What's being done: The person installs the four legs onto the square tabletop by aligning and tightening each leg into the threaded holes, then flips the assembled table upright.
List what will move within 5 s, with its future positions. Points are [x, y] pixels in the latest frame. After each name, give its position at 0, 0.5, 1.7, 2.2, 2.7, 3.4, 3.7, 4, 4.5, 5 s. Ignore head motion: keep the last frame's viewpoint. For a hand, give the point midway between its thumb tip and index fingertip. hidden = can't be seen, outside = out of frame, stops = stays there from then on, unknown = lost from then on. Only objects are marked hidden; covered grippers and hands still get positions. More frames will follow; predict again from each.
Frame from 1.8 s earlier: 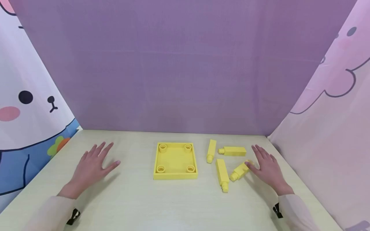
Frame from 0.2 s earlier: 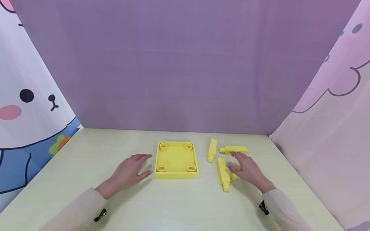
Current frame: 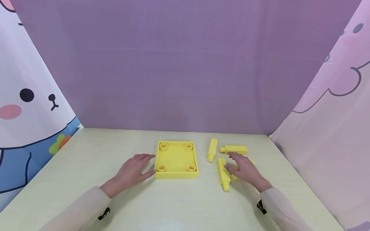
yellow square table leg: [224, 174] [224, 174] [224, 174] [224, 174] [226, 174] [227, 171] [228, 169] [228, 165] [226, 159] [223, 153]
left hand: [154, 164] [158, 167] [158, 170] stops
right hand: [225, 160] [221, 162] [217, 163] [217, 163] [219, 161] [221, 158] [222, 155] [223, 152] [223, 147] [221, 143]

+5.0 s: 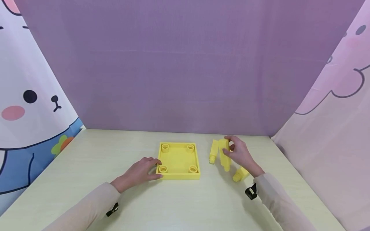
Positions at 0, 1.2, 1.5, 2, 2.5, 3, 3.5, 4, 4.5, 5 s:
yellow square table leg: [225, 155] [212, 142] [206, 140] [197, 139] [188, 139] [179, 139] [172, 134] [169, 133] [166, 135] hidden
right hand: [223, 145] [211, 134] [207, 132] [197, 132] [188, 132] [179, 131] [172, 127] [169, 126] [166, 127] unknown

